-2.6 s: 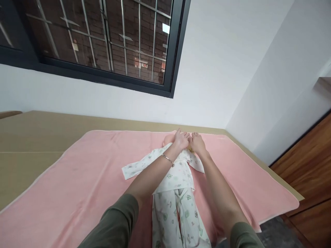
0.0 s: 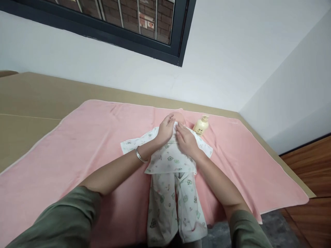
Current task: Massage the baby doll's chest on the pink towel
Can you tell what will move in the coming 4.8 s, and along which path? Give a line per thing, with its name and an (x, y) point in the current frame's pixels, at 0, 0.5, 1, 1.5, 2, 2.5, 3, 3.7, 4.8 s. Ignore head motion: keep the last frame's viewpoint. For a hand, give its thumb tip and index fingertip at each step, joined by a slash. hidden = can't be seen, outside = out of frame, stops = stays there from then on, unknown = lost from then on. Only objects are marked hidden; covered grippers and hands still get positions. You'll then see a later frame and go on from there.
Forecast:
left hand: (173, 119)/(175, 115) (171, 128)/(174, 122) (171, 131)/(171, 126) (167, 129)/(165, 124) (169, 130)/(166, 127) (170, 131)/(166, 126) (170, 132)/(165, 126) (169, 131)/(167, 126) (169, 132)/(166, 132)
right hand: (178, 131)/(174, 125) (173, 137)/(173, 128) (180, 133)/(181, 127) (175, 130)/(174, 126) (174, 133)/(178, 130) (176, 132)/(180, 134) (177, 133)/(179, 129) (175, 133)/(178, 124) (175, 131)/(178, 128)

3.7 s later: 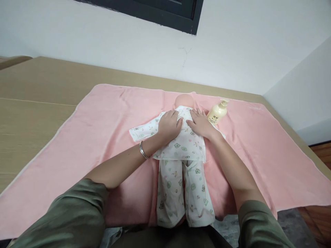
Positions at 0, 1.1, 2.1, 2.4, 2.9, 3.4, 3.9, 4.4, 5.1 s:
right hand: (187, 120)/(190, 110) (187, 118)/(190, 115) (186, 119)/(190, 110) (185, 123)/(188, 122) (185, 124)/(187, 122) (185, 121)/(187, 118) (188, 119)/(191, 113) (186, 117)/(190, 113) (185, 121)/(189, 111)

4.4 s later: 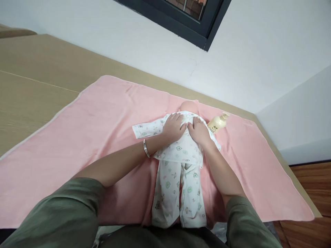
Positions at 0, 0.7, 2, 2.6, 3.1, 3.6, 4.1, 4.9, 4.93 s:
baby doll in white patterned pajamas: (182, 154) (175, 153) (176, 156) stops

